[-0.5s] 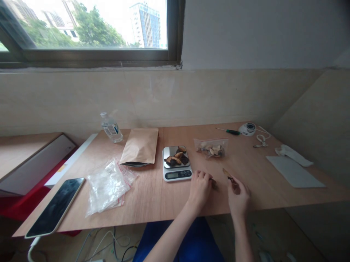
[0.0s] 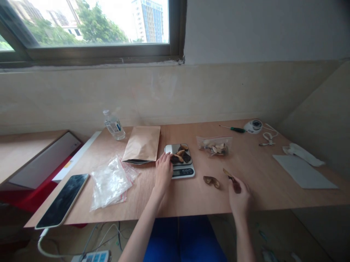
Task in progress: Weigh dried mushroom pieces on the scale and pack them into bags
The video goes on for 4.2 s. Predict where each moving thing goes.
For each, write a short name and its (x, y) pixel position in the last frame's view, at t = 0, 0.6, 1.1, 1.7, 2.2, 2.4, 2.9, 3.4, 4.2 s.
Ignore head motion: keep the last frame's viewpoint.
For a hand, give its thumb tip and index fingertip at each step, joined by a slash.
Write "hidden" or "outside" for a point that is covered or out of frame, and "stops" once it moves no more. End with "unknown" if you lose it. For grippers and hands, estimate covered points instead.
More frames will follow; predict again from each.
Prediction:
small clear zip bag: hidden hidden hidden hidden (110, 179) (102, 171) (146, 164) (143, 161) (159, 164)
left hand: (169, 162)/(174, 155) (166, 155)/(172, 152) (170, 153)/(174, 151) (132, 171)/(127, 168) (119, 171)/(120, 173) (113, 175)/(113, 177) (143, 184)/(141, 185) (140, 169)/(139, 173) (158, 166)/(156, 173)
right hand: (231, 180)/(232, 177) (231, 180)/(232, 177) (231, 181)/(231, 177) (225, 182)/(227, 176) (214, 179)/(211, 173) (177, 181)/(171, 178) (159, 170)/(154, 172) (175, 157)/(180, 148) (179, 154)/(180, 155)

